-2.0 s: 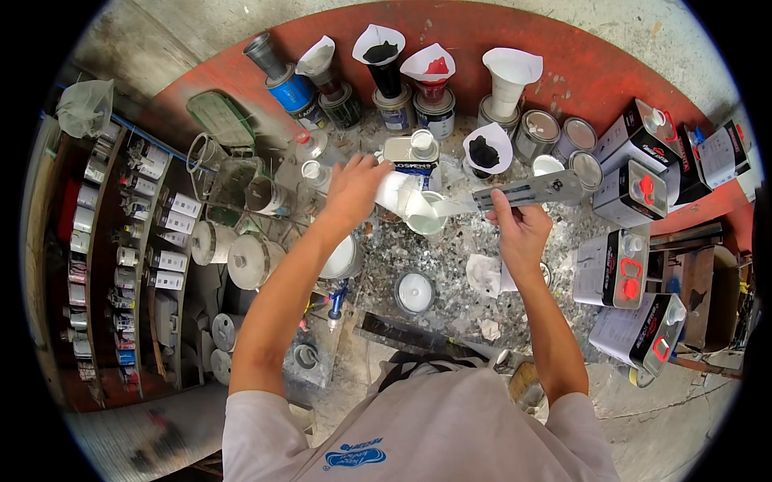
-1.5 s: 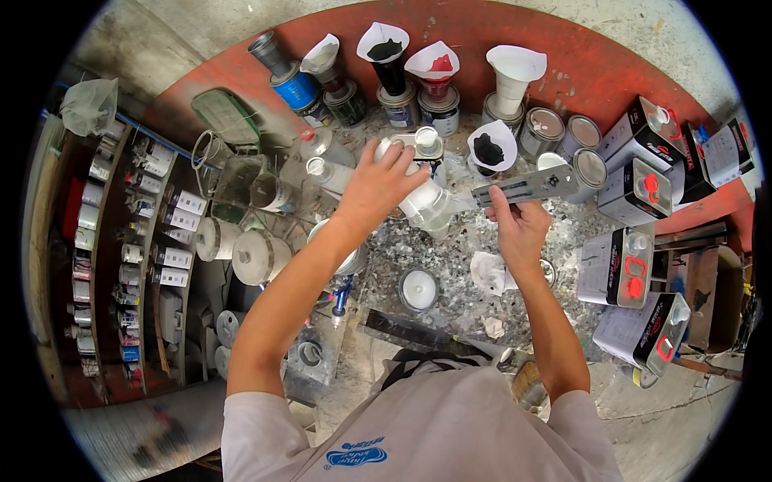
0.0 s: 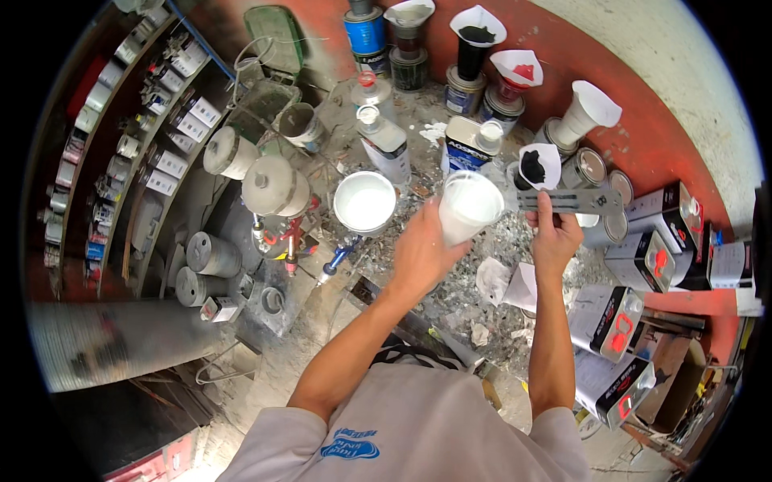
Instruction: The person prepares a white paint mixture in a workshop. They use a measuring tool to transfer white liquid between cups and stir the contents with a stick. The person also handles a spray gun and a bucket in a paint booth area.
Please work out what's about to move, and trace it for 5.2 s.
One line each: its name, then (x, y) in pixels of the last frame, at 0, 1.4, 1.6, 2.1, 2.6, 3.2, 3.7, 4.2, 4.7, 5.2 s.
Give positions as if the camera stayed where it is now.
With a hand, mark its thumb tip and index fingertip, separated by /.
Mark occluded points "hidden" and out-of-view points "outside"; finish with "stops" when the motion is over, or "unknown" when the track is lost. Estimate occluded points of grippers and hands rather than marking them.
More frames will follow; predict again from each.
metal mixing ruler stick: (561, 201) (517, 205) (509, 206) (485, 222) (411, 239) (347, 216) (222, 230) (278, 200) (474, 227) (550, 252)
white plastic paint cup: (468, 207) (439, 170) stops
white plastic mixing cup: hidden (472, 217) (470, 215) (458, 294) (416, 306) (335, 299) (247, 295) (286, 279) (420, 296) (476, 303)
blue spray gun with open cup: (359, 213) (359, 213) (359, 213) (359, 213) (359, 213) (359, 213) (413, 211) (404, 245) (495, 339) (541, 359)
left hand: (463, 243)/(439, 203) (465, 235)/(446, 205) (474, 236)/(467, 205) (454, 316)/(449, 269) (396, 335)/(402, 280) (342, 328)/(335, 283) (275, 315)/(263, 276) (297, 304)/(290, 274) (395, 321)/(398, 274) (453, 327)/(459, 281)
right hand: (543, 197)/(540, 197) (497, 208)/(497, 199) (493, 212)/(492, 205) (468, 250)/(474, 248) (392, 263)/(406, 262) (395, 267)/(393, 265) (357, 234)/(389, 233) (365, 293)/(389, 276) (483, 387)/(515, 372) (551, 425)/(584, 402)

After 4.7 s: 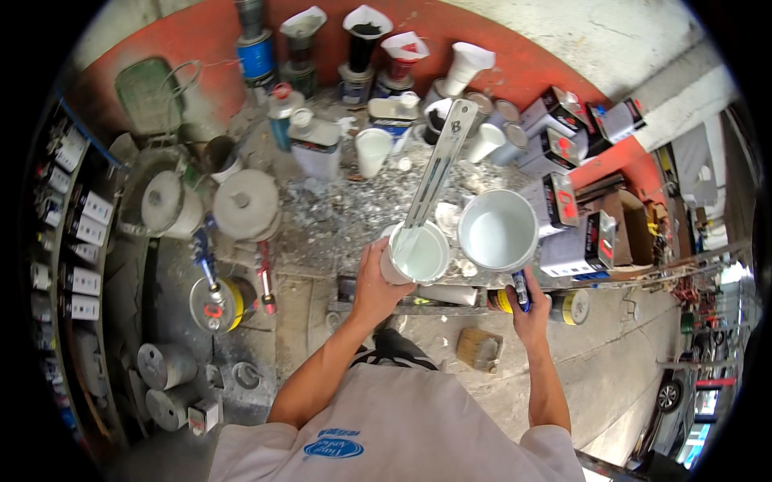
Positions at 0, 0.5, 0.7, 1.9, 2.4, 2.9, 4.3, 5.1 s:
metal mixing ruler stick: (437, 171) (499, 163) (506, 160) (525, 131) (464, 142) (333, 179) (521, 169) (559, 157)
white plastic mixing cup: (416, 253) (463, 234) (466, 230) (479, 226) (441, 231) (358, 276) (460, 246) (471, 208)
blue spray gun with open cup: (502, 239) (543, 228) (550, 224) (553, 200) (513, 202) (420, 231) (341, 199) (341, 199)
left hand: (411, 285)/(392, 242) (459, 259)/(444, 219) (463, 257)/(449, 216) (477, 253)/(456, 211) (438, 264)/(413, 221) (370, 300)/(339, 268) (461, 262)/(452, 221) (467, 227)/(459, 189)
right hand: (509, 290)/(525, 261) (574, 280)/(585, 245) (587, 273)/(595, 234) (639, 211)/(641, 171) (533, 257)/(539, 231) (405, 293)/(405, 287) (510, 189)/(503, 167) (544, 165)/(536, 145)

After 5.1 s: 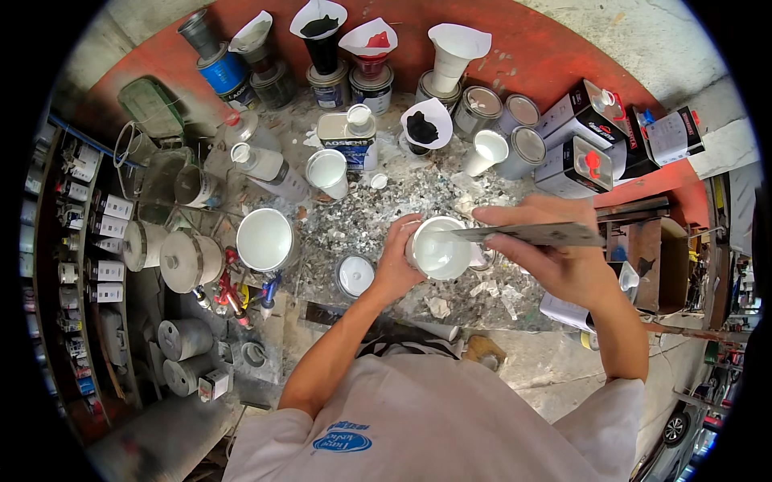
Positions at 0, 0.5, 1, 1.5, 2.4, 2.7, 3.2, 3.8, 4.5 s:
metal mixing ruler stick: (525, 235) (528, 215) (523, 224) (540, 205) (373, 165) (369, 166) (372, 162) (396, 147) (448, 121)
white plastic mixing cup: (440, 248) (445, 243) (450, 237) (448, 234) (386, 243) (385, 242) (391, 234) (399, 224) (437, 200)
white plastic paint cup: (486, 152) (486, 152) (486, 152) (486, 152) (481, 158) (483, 159) (482, 156) (486, 151) (512, 178)
left hand: (433, 270)/(425, 225) (440, 262)/(430, 217) (439, 260)/(435, 214) (436, 258)/(433, 212) (413, 264)/(394, 211) (410, 263)/(392, 211) (422, 253)/(399, 203) (411, 244)/(386, 201) (441, 232)/(418, 185)
right hand: (496, 244)/(482, 214) (511, 214)/(507, 193) (512, 241)/(500, 202) (512, 210)/(512, 174) (460, 168)/(500, 166) (465, 170)/(500, 165) (465, 168)/(494, 157) (464, 152)/(505, 152) (510, 215)/(512, 153)

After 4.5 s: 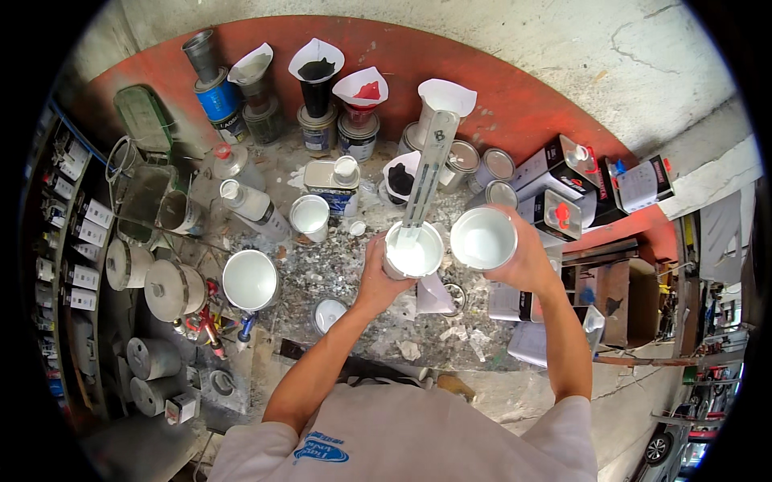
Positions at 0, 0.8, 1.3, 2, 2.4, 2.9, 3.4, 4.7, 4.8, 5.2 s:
metal mixing ruler stick: (428, 176) (447, 177) (462, 178) (464, 179) (462, 180) (445, 187) (400, 178) (472, 266) (471, 263) (493, 277)
white plastic mixing cup: (413, 251) (424, 255) (432, 258) (433, 258) (433, 259) (423, 260) (397, 260) (413, 301) (411, 299) (410, 287)
white plastic paint cup: (485, 237) (460, 252) (462, 250) (464, 251) (483, 247) (481, 246) (465, 208) (457, 203) stops
right hand: (481, 269)/(486, 213) (480, 274)/(468, 215) (486, 265)/(470, 209) (487, 266)/(472, 209) (487, 279)/(487, 215) (474, 286)/(476, 224) (450, 225)/(473, 200) (455, 291)/(458, 276) (457, 292)/(463, 280) (468, 297)/(464, 272)

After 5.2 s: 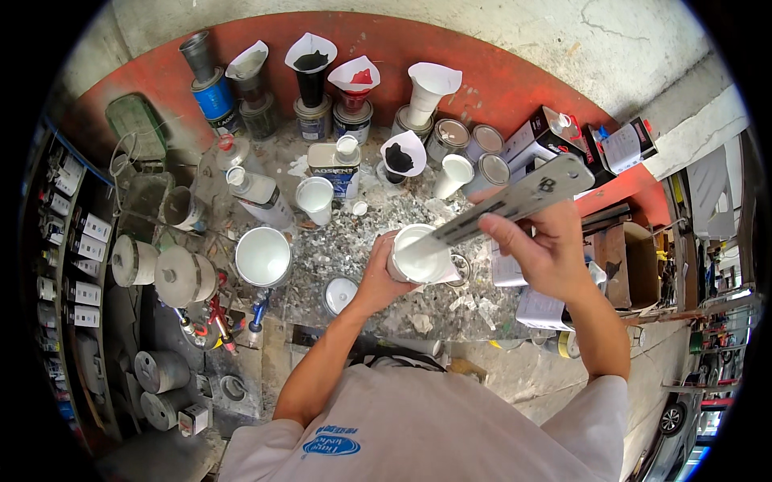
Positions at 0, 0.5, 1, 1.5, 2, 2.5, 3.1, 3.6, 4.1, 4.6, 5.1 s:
metal mixing ruler stick: (501, 208) (518, 215) (498, 222) (494, 224) (488, 228) (496, 223) (507, 186) (369, 176) (357, 175) (419, 148) (433, 142)
white plastic mixing cup: (419, 254) (419, 249) (425, 248) (424, 248) (423, 247) (423, 247) (428, 256) (392, 253) (379, 247) (414, 224) (421, 223)
white plastic paint cup: (454, 175) (454, 175) (454, 175) (454, 175) (454, 175) (454, 175) (454, 175) (454, 175) (452, 175) (463, 187) (442, 189)
left hand: (421, 283)/(407, 236) (419, 278)/(401, 233) (422, 281)/(414, 233) (424, 283)/(414, 233) (427, 280)/(415, 230) (426, 279)/(415, 231) (426, 285)/(423, 234) (401, 274)/(389, 237) (389, 268)/(370, 228) (418, 254)/(400, 207) (423, 253)/(406, 210)
right hand: (482, 229)/(475, 208) (511, 215)/(512, 186) (487, 236)/(479, 209) (479, 241)/(468, 219) (475, 241)/(465, 216) (478, 235)/(469, 207) (483, 207)/(481, 184) (461, 204)/(477, 195) (439, 191)/(463, 172) (478, 223)/(470, 162) (467, 220)/(448, 157)

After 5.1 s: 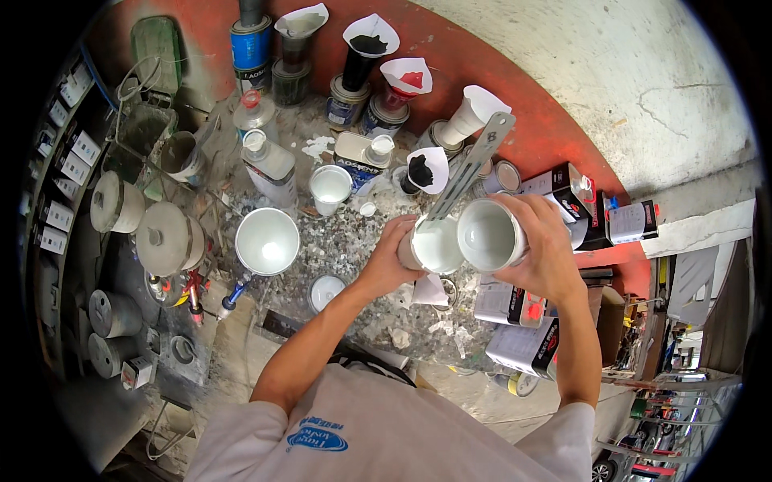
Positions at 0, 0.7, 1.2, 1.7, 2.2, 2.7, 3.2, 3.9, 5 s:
metal mixing ruler stick: (468, 170) (470, 171) (472, 173) (473, 181) (469, 187) (402, 162) (400, 184) (507, 284) (413, 195)
white plastic mixing cup: (432, 245) (434, 246) (436, 247) (438, 252) (436, 249) (402, 248) (396, 261) (427, 281) (387, 272)
white plastic paint cup: (492, 235) (497, 233) (502, 232) (513, 242) (501, 243) (477, 207) (467, 201) stops
right hand: (492, 262)/(497, 200) (500, 260)/(505, 196) (506, 261)/(511, 196) (499, 278)/(512, 218) (490, 278)/(499, 222) (462, 216)/(485, 201) (476, 228)/(497, 214) (482, 300)/(484, 289) (497, 315)/(532, 329)

